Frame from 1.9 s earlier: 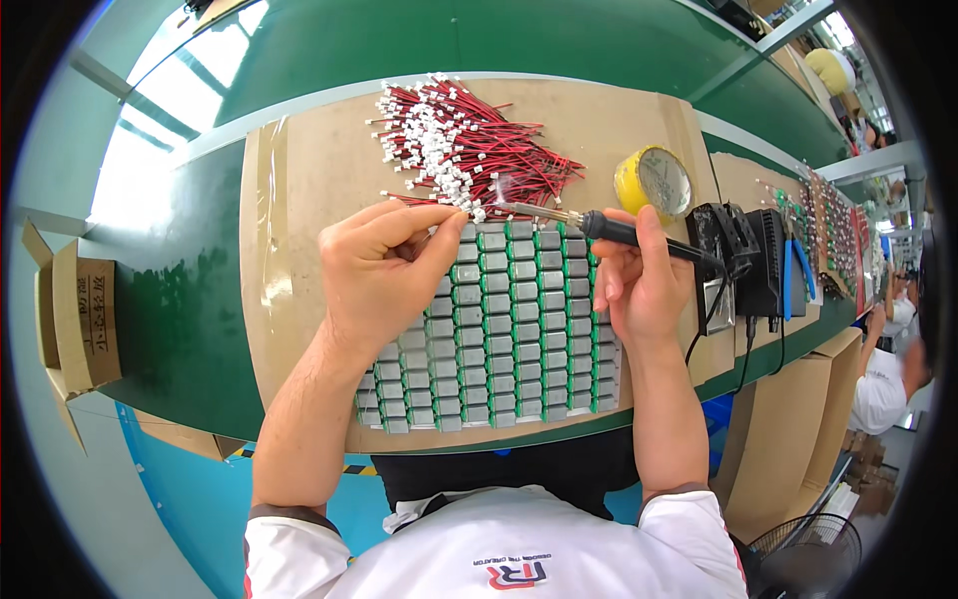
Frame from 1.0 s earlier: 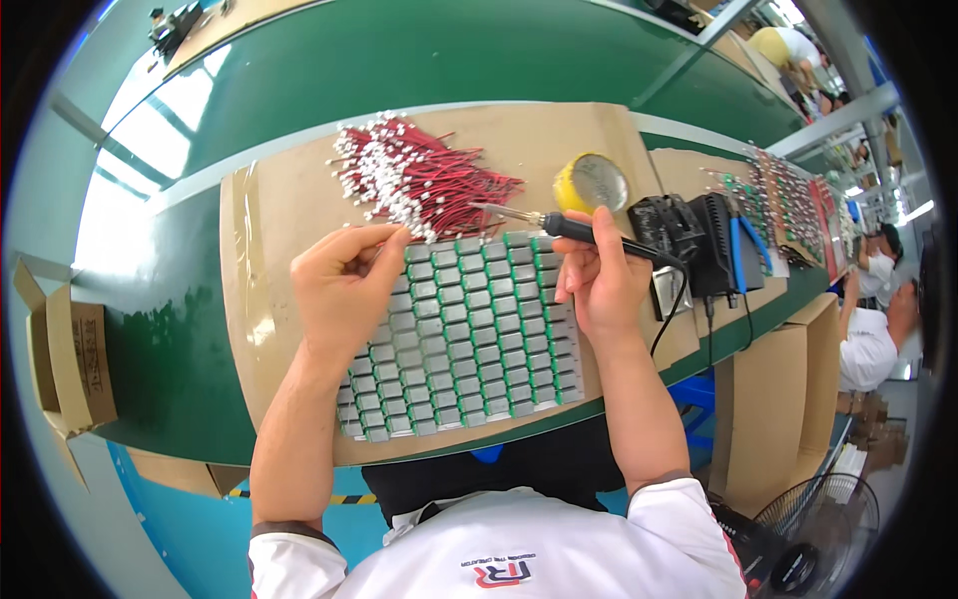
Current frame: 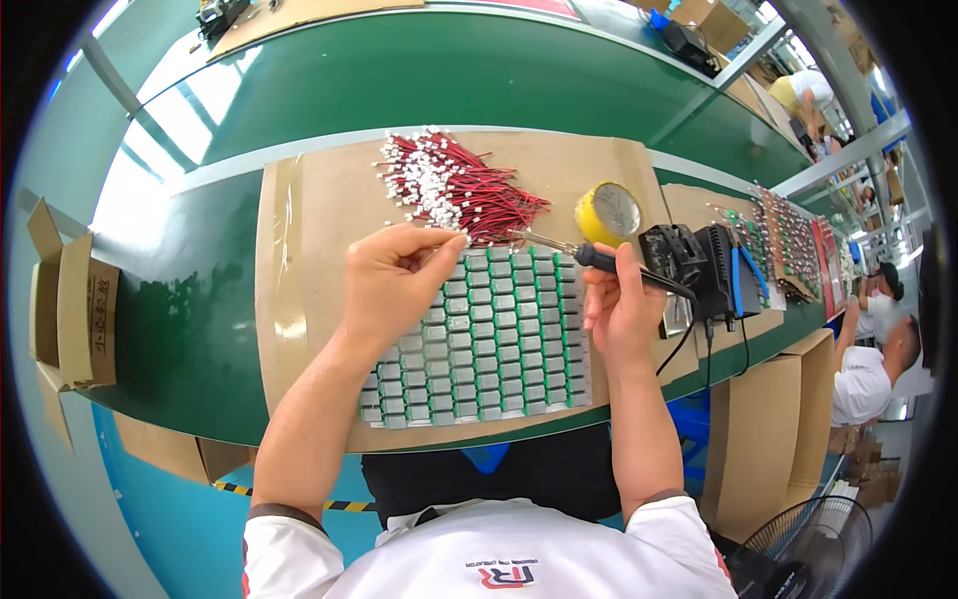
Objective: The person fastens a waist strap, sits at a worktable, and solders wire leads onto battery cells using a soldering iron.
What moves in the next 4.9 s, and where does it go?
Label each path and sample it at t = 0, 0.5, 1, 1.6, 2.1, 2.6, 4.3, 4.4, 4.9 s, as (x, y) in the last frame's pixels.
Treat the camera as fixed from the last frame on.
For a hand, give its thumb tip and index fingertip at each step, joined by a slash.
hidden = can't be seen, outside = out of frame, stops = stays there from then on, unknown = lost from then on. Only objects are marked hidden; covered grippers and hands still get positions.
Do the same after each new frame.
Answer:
black soldering iron: (596, 258) (580, 262) (577, 263) (574, 264) (662, 264) (639, 265) (546, 209) (556, 210) (530, 196)
thin solder wire: (469, 235) (476, 248) (477, 248) (477, 247) (452, 223) (402, 179) hidden hidden hidden
left hand: (453, 239)/(453, 234) (463, 258)/(460, 250) (463, 259)/(461, 252) (464, 257)/(462, 250) (443, 232)/(440, 229) (392, 177)/(396, 189) (294, 382)/(299, 378) (318, 409)/(313, 402) (405, 383)/(390, 377)
right hand: (629, 247)/(594, 245) (618, 246)/(577, 254) (614, 246)/(574, 253) (611, 245)/(571, 252) (663, 268)/(663, 248) (632, 271)/(640, 249) (527, 217)/(527, 199) (535, 217)/(533, 199) (515, 218)/(510, 193)

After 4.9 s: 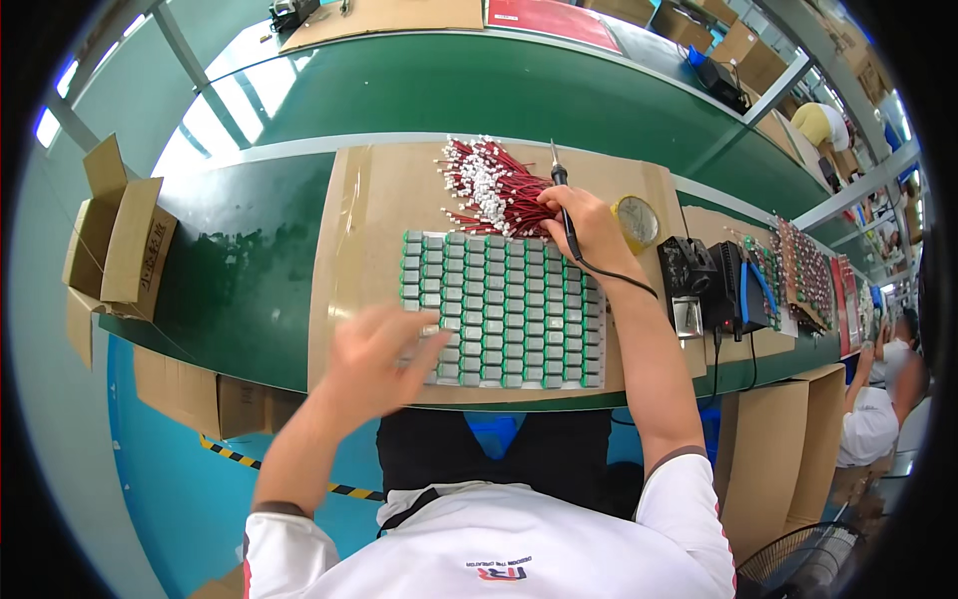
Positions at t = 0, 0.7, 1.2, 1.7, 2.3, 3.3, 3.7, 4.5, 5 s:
black soldering iron: (564, 202) (554, 192) (565, 190) (570, 198) (552, 182) (575, 181) (555, 202) (554, 219) (536, 218)
red and black wire lead with white plug: hidden hidden hidden hidden hidden hidden (513, 227) (504, 242) (493, 243)
left hand: (442, 336)/(431, 327) (495, 207)/(496, 174) (490, 198)/(471, 169) (452, 192)/(438, 184) (435, 203)/(425, 199) (445, 203)/(443, 180) (519, 248)/(523, 228) (500, 258)/(502, 256) (484, 254)/(485, 248)
right hand: (550, 220)/(548, 197) (543, 217)/(539, 195) (551, 218)/(548, 195) (547, 217)/(547, 193) (550, 196)/(540, 185) (556, 202)/(550, 186) (539, 244)/(537, 213) (520, 250)/(530, 228) (505, 249)/(514, 224)

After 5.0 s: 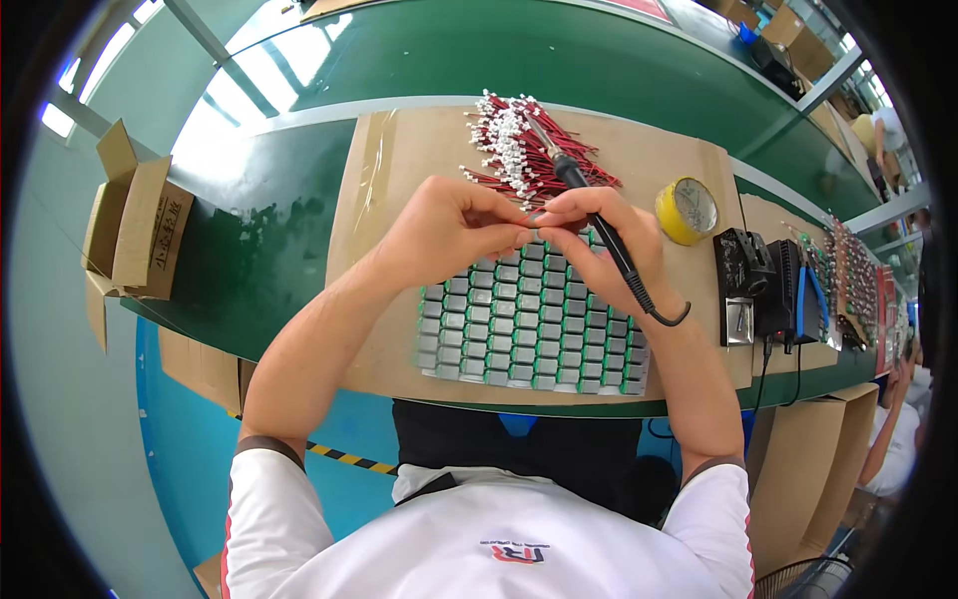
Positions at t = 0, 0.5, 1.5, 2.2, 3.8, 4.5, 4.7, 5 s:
black soldering iron: (584, 198) (594, 171) (520, 223) (517, 226) (520, 226) (524, 225) stops
red and black wire lead with white plug: (531, 223) (434, 187) (405, 210) (407, 211) hidden (407, 211) (420, 204) (422, 199)
left hand: (521, 236)/(523, 228) (431, 194)/(432, 192) (415, 210)/(413, 214) (414, 211)/(412, 215) unknown
right hand: (546, 232)/(557, 203) (583, 179)/(575, 137) (522, 232)/(508, 204) (520, 237)/(508, 208) (521, 236)/(511, 205) (525, 236)/(512, 204) stops

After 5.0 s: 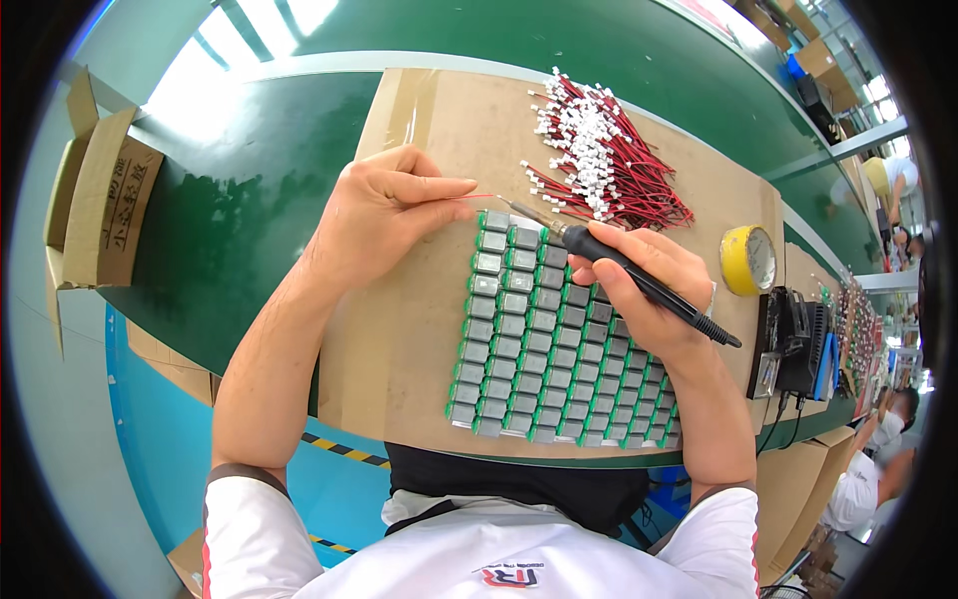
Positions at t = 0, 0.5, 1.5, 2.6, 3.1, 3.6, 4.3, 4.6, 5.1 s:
black soldering iron: (608, 256) (619, 260) (607, 271) (591, 272) (592, 273) (593, 274) (625, 250) (737, 191) (675, 183)
red and black wire lead with white plug: (465, 196) (470, 201) (433, 216) hidden (438, 215) stops
left hand: (460, 213)/(467, 187) (458, 216)/(477, 191) (452, 224)/(450, 221) unknown
right hand: (604, 266)/(595, 224) (624, 267)/(609, 227) (609, 285)/(596, 242) (588, 289)/(581, 244) (586, 291)/(582, 246) (584, 291)/(581, 246) (631, 271)/(622, 214) (722, 206)/(714, 173) (648, 191)/(652, 172)

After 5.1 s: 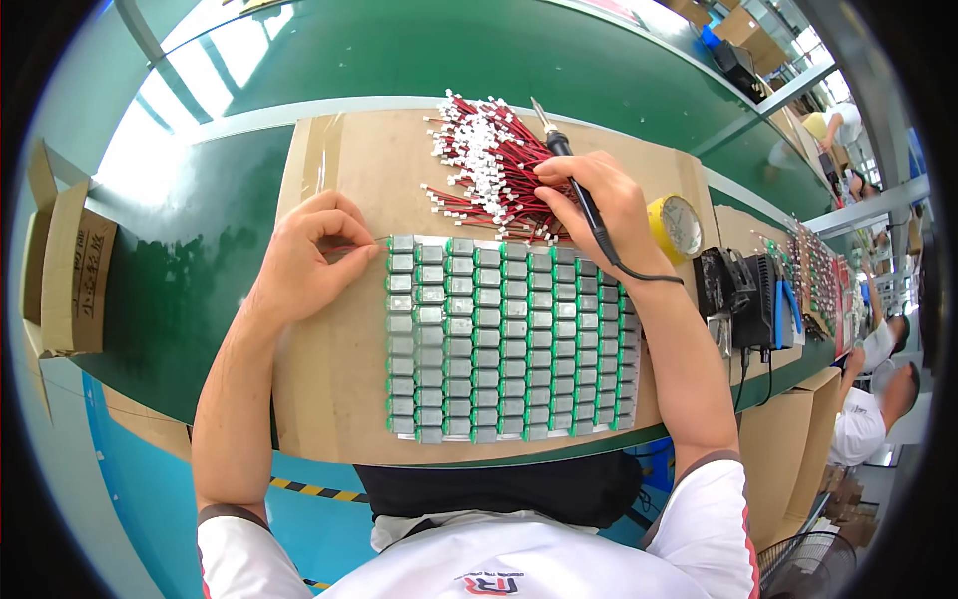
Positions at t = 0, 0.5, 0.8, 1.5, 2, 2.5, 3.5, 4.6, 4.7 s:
black soldering iron: (572, 172) (572, 157) (493, 216) (457, 225) (510, 217) (503, 266) stops
red and black wire lead with white plug: (349, 246) (353, 243) (373, 240) stops
red and black wire lead with white plug: hidden hidden (450, 240) (405, 258) (353, 246) (349, 254) stops
left hand: (366, 250)/(360, 251) (371, 251)/(367, 246) (360, 235)/(360, 204) (388, 272)/(393, 257) (367, 245)/(356, 246) (362, 255)/(353, 255) stops
right hand: (547, 186)/(546, 167) (546, 182)/(544, 158) (477, 242)/(462, 224) (436, 261)/(424, 232) (501, 245)/(487, 184) (514, 272)/(492, 239) (508, 285)/(488, 253) (517, 280)/(494, 250) (516, 280)/(494, 249)

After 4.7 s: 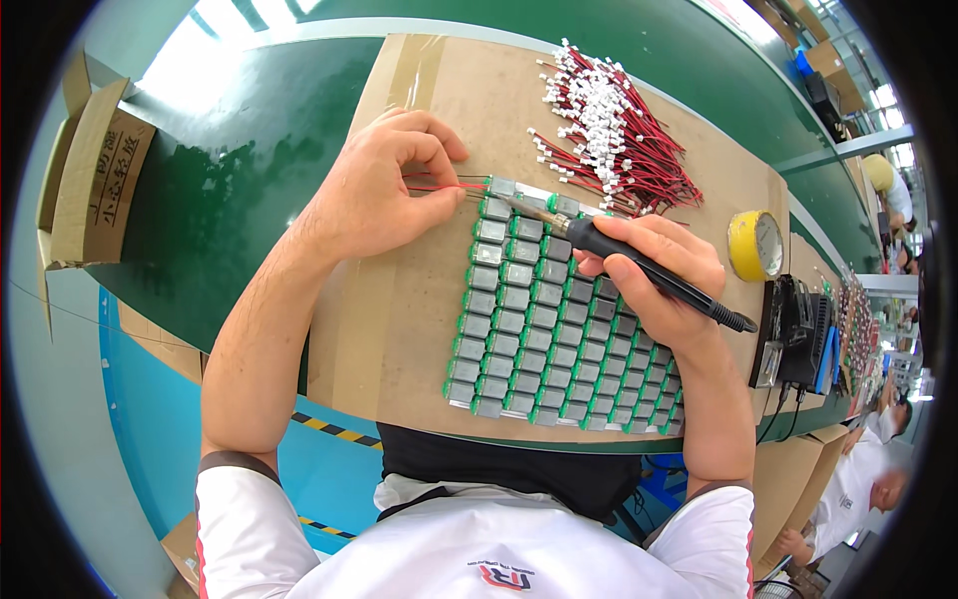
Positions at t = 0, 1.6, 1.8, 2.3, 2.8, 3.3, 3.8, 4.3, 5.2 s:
black soldering iron: (608, 247) (611, 255) (605, 257) (602, 257) (601, 258) (601, 258) (612, 248) (751, 173) (684, 144)
left hand: (444, 192)/(436, 193) (455, 207)/(466, 195) (451, 207)/(455, 205) (448, 205)/(454, 202) (444, 205)/(456, 200) (445, 204)/(454, 199) (450, 205)/(453, 201) (444, 207)/(453, 200) (447, 206)/(461, 199)

